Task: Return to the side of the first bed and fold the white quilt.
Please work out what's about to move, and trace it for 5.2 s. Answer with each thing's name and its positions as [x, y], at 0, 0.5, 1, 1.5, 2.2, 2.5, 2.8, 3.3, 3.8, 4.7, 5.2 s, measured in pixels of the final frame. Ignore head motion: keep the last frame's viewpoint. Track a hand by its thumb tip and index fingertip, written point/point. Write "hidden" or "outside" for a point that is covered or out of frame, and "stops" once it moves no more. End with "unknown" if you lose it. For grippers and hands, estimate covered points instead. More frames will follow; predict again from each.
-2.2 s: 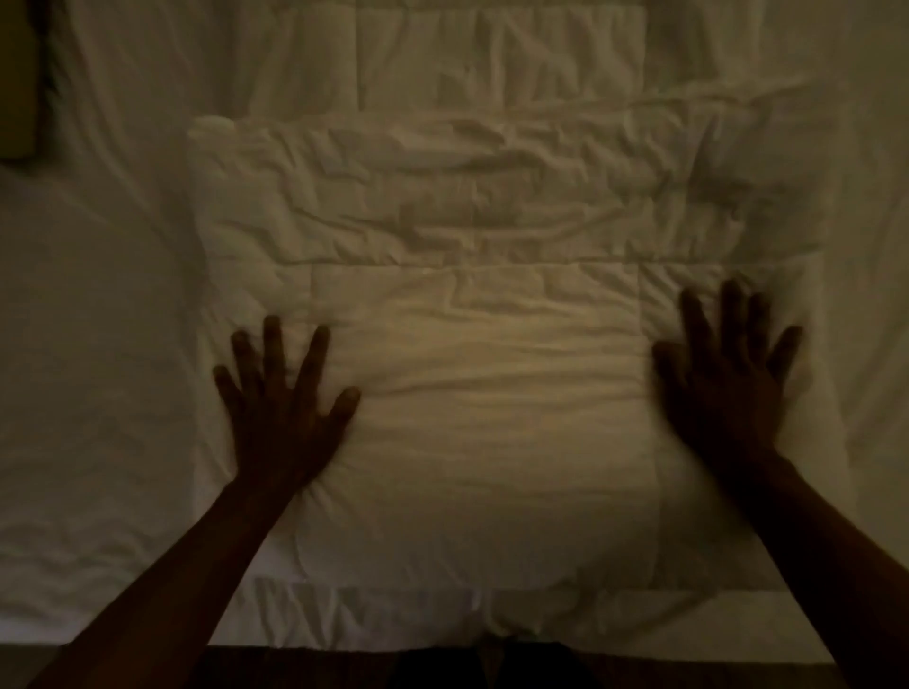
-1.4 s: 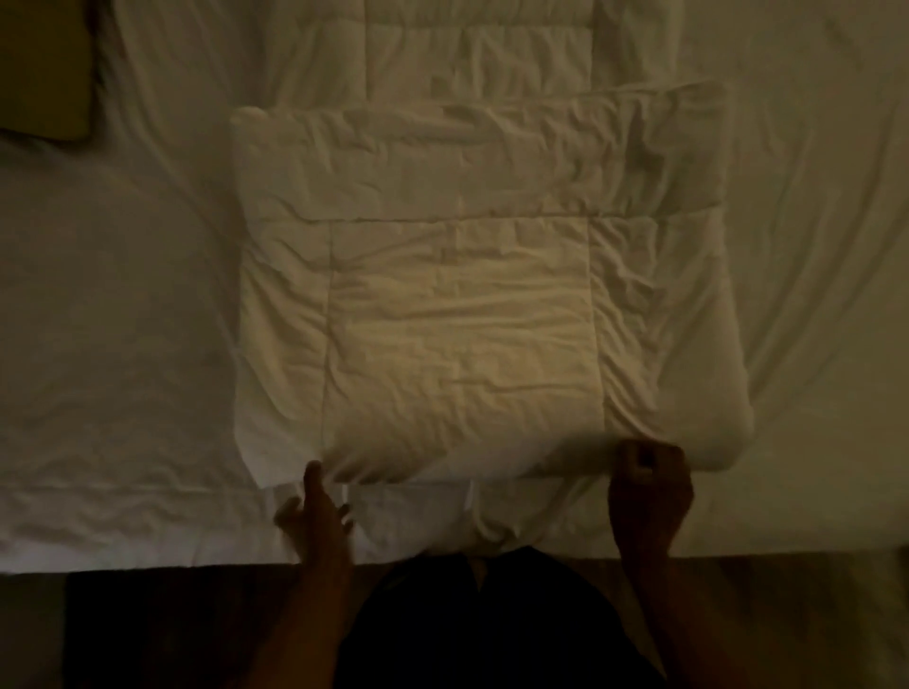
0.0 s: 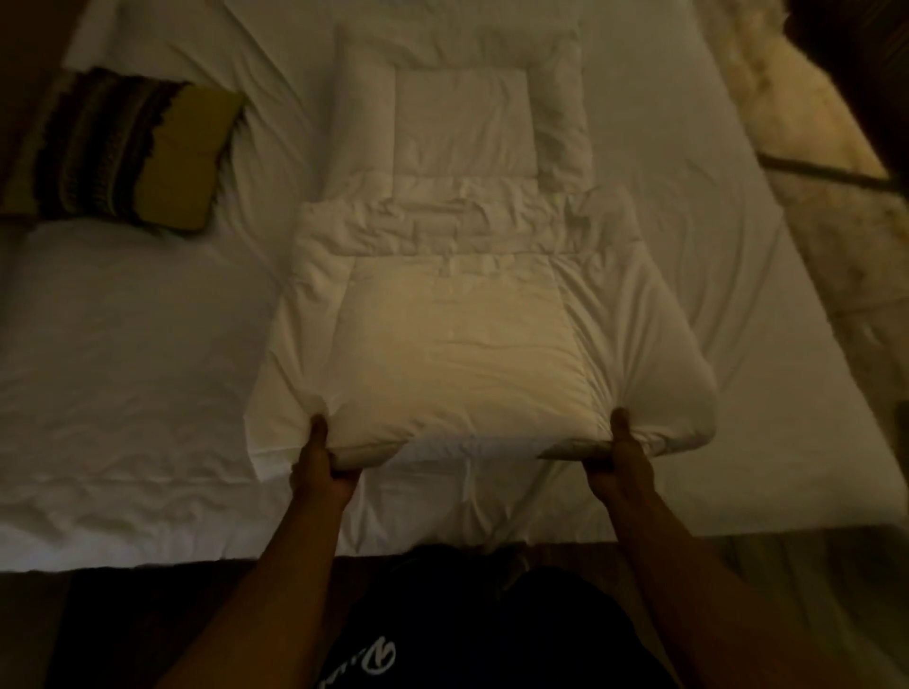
white quilt: [472, 270] [476, 374] [481, 482] [483, 514] [484, 385] [482, 354] [474, 303] [472, 263] [459, 258] stops

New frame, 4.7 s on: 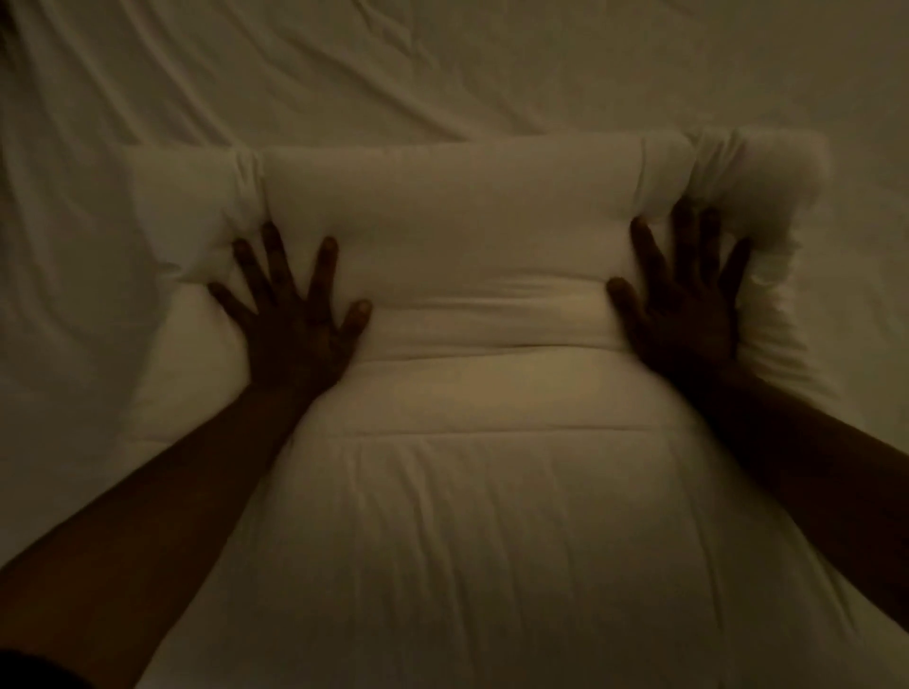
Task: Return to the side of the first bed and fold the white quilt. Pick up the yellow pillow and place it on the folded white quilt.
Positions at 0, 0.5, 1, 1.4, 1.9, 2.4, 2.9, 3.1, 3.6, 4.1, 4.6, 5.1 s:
left hand: [360, 302]/[319, 240] [343, 475]/[314, 394] [356, 463]/[327, 390] [369, 624]/[305, 536] outside outside outside outside outside outside outside outside
right hand: [621, 284]/[650, 223] [663, 432]/[684, 364] [642, 423]/[667, 361] [615, 551]/[640, 479] outside outside outside outside outside outside outside outside

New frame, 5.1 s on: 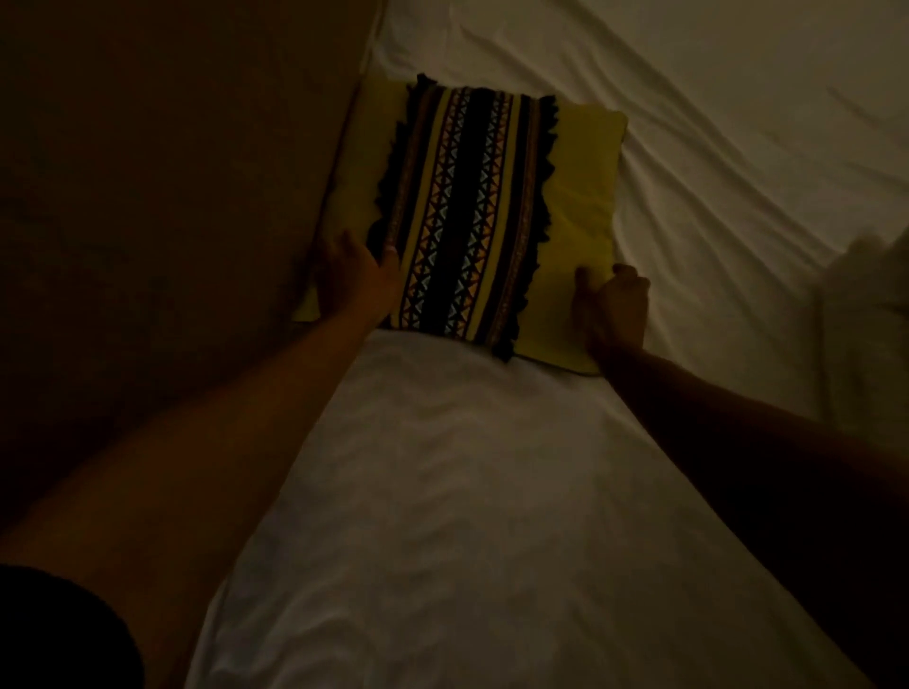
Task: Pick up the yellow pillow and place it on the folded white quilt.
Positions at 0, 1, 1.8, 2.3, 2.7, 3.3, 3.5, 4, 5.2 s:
yellow pillow with patterned stripe: [469, 220] [501, 289] [590, 620] outside outside outside outside outside outside
left hand: [390, 247]/[348, 238] [383, 232]/[375, 260] outside/[334, 673] outside unknown
right hand: [584, 266]/[617, 270] [625, 223]/[651, 231] outside unknown

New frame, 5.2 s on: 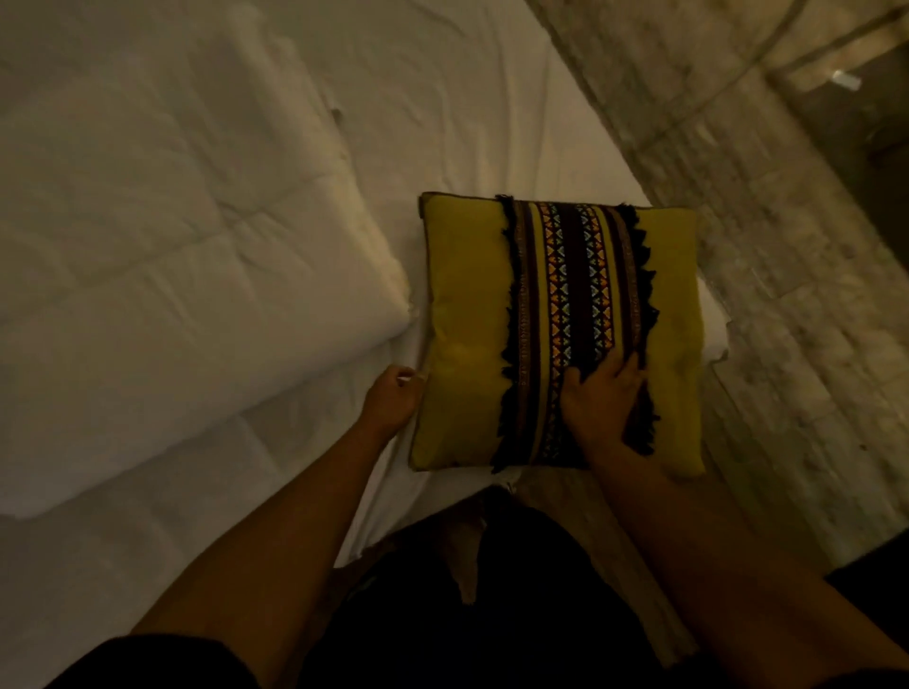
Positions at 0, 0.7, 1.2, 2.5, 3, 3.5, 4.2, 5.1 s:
white quilt: [170, 256] [170, 256] [170, 256] [203, 281] [183, 304] [159, 330] outside outside
yellow pillow with patterned stripe: [565, 334] [638, 231] stops
left hand: [425, 375]/[417, 378] [112, 496]/[113, 500] outside outside/[10, 341] unknown
right hand: [573, 369]/[619, 354] [263, 402]/[302, 362] [220, 183]/[275, 152] [254, 164]/[336, 175] unknown

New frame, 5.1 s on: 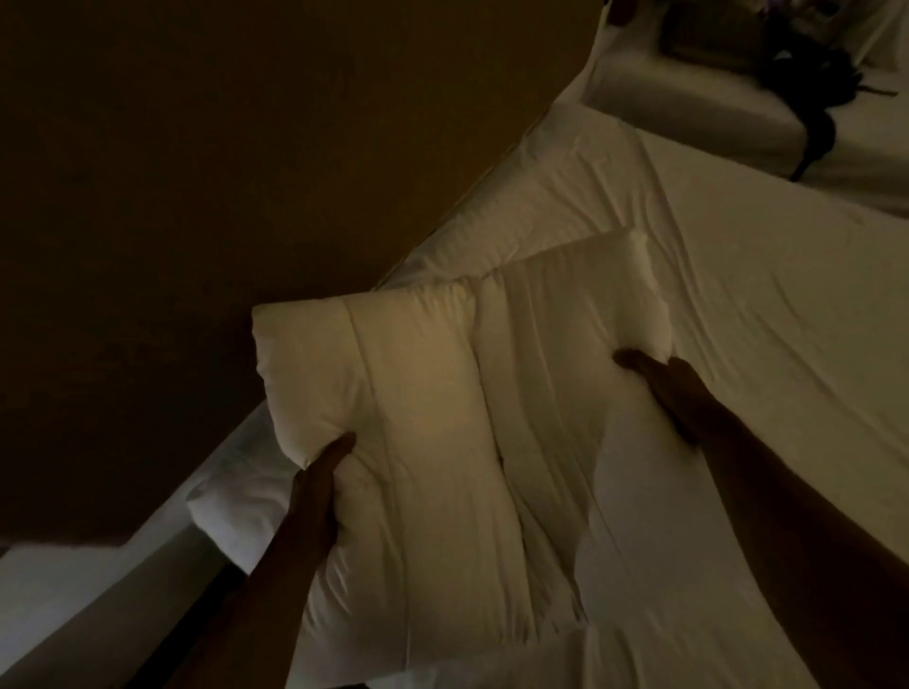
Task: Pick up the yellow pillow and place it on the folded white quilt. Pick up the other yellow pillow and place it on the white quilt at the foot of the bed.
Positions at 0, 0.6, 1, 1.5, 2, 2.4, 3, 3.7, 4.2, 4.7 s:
white quilt: [497, 455] [484, 333] [480, 335] [485, 318] [474, 311] [477, 347] stops
left hand: [355, 431]/[345, 445] [437, 387]/[436, 394] [424, 376]/[417, 389] [367, 346]/[353, 350] [361, 394]/[358, 410] [445, 628]/[433, 631] outside outside outside outside
right hand: [619, 340]/[646, 353] [569, 203]/[575, 198] [517, 255]/[536, 230] [466, 347]/[476, 326] [464, 476]/[473, 435] [494, 649]/[510, 616] outside outside outside outside

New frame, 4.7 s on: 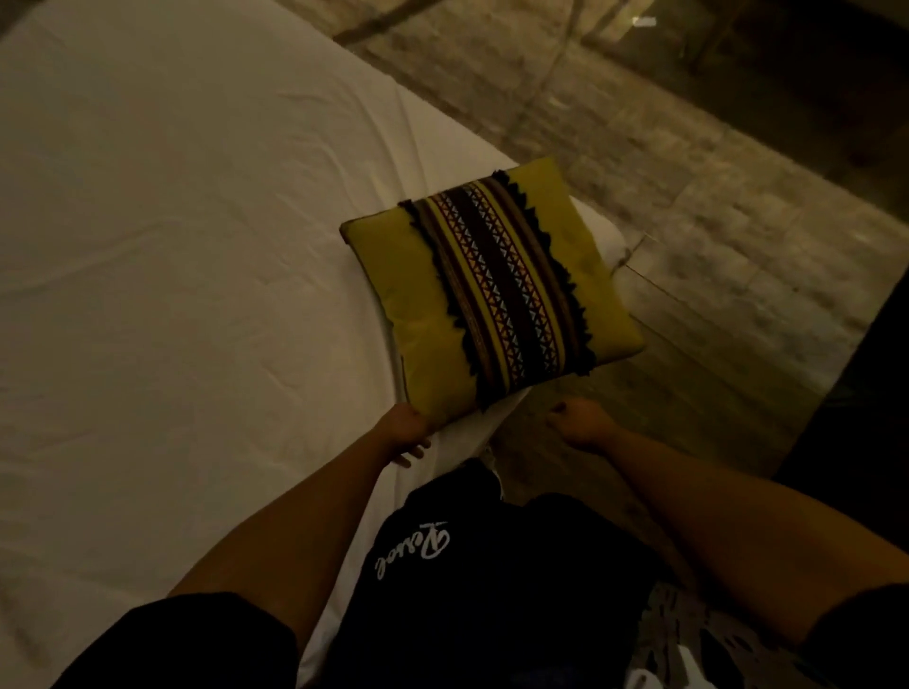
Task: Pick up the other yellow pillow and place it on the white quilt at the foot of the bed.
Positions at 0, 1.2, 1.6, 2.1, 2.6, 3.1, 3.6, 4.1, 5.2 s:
yellow pillow with patterned stripe: [491, 287] [495, 295] [463, 331] [363, 486] [267, 633] outside outside outside outside
left hand: [434, 422]/[430, 432] [398, 271]/[389, 305] [351, 341]/[352, 377] [241, 670]/[282, 662] outside outside outside outside outside
right hand: [547, 418]/[557, 436] [579, 228]/[588, 250] [536, 230]/[543, 251] [364, 384]/[384, 390] [191, 554]/[229, 536] [73, 623]/[127, 598] outside/[44, 631] outside outside

